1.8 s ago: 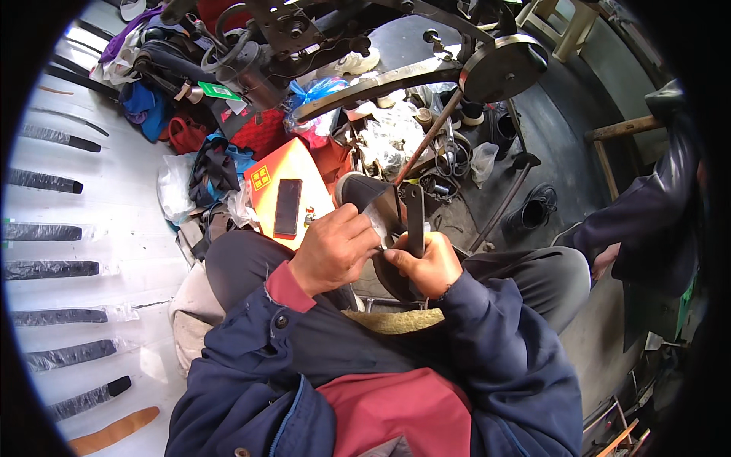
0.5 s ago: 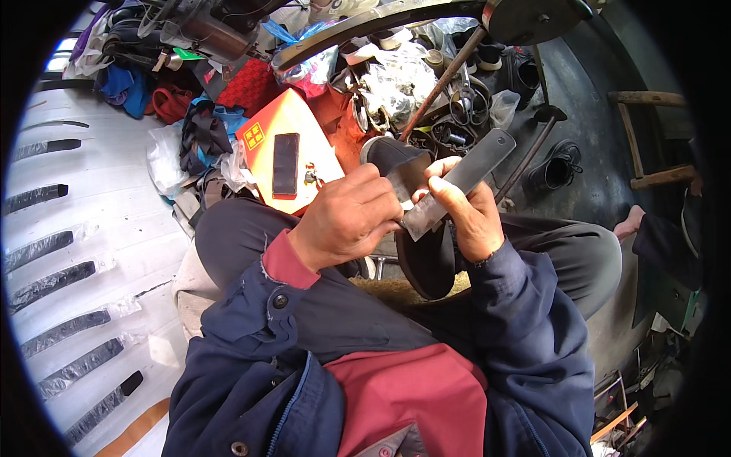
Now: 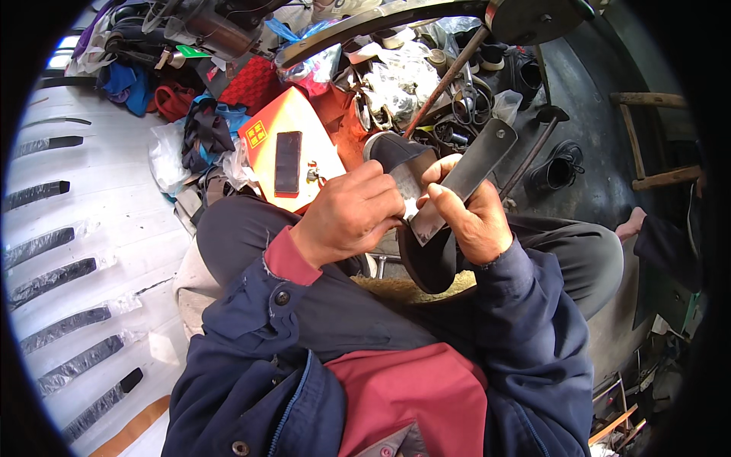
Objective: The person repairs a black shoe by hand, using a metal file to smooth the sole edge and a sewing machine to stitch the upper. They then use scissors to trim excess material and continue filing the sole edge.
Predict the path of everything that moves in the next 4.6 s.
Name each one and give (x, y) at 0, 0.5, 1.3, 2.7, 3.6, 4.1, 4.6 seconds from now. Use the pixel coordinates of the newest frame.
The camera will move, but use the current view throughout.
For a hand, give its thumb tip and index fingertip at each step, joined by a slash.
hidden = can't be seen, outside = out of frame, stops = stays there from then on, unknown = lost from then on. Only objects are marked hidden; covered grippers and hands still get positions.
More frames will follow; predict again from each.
black slip-on shoe: (413, 215) (415, 215) (420, 218) stops

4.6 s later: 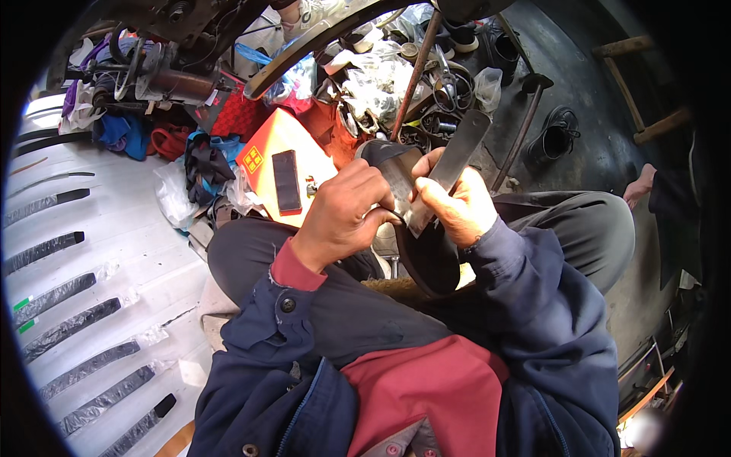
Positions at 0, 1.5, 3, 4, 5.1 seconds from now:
black slip-on shoe: (412, 219) (412, 217) (412, 212) (410, 215) (413, 204)
flat metal blade: (448, 173) (453, 171) (434, 164) (443, 175) (480, 156)
right hand: (418, 184)/(415, 173) (418, 182)/(417, 168) (411, 200)/(407, 183) (411, 191)/(414, 178) (463, 144)/(454, 138)

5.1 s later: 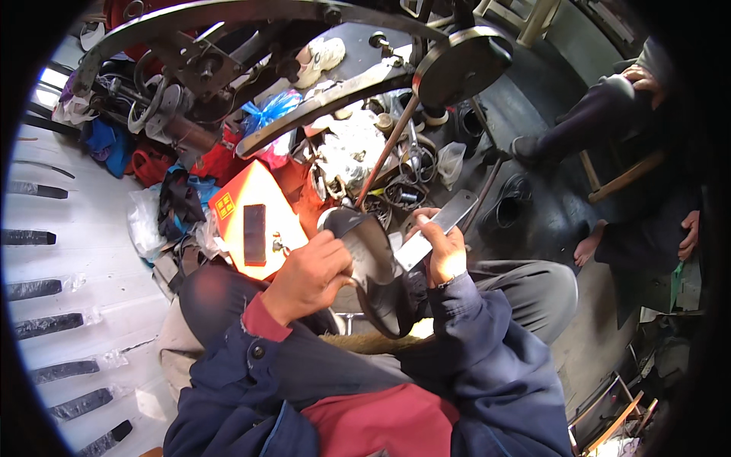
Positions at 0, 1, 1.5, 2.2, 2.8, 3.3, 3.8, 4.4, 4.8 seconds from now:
black slip-on shoe: (372, 270) (334, 251) (358, 307) (370, 306) (373, 314) (379, 322) (374, 313) stops
flat metal blade: (435, 230) (374, 188) (379, 183) stops
left hand: (349, 280)/(342, 271) (318, 273)/(308, 264) (336, 294)/(326, 284) (353, 296)/(349, 286) (348, 297)/(350, 290) (359, 301)/(358, 293) (357, 300)/(362, 294) (362, 307)/(364, 291) (359, 314)/(357, 305)
right hand: (421, 218)/(414, 212) (385, 187)/(384, 180) (378, 310)/(379, 291) (377, 299)/(377, 299) (383, 302)/(365, 294) (382, 304)/(376, 302) (376, 297)/(369, 290) (375, 299)/(388, 298) (370, 308)/(383, 304)

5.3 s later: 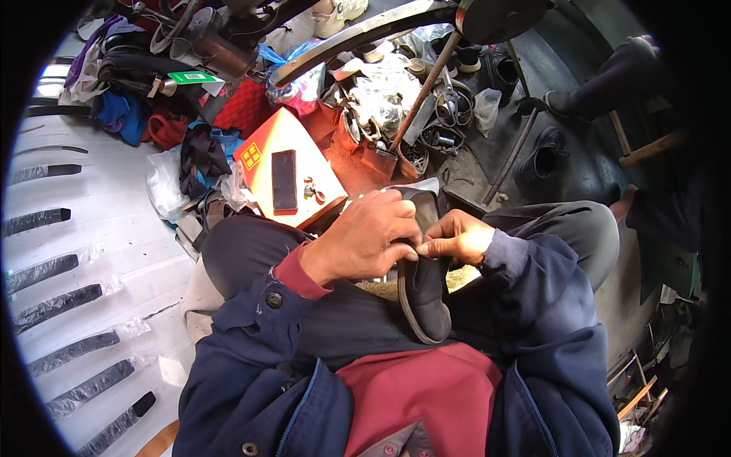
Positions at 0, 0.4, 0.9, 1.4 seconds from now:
right hand: (419, 250)/(423, 261) (433, 264)/(434, 260) (428, 259)/(438, 260) (431, 254)/(431, 259)

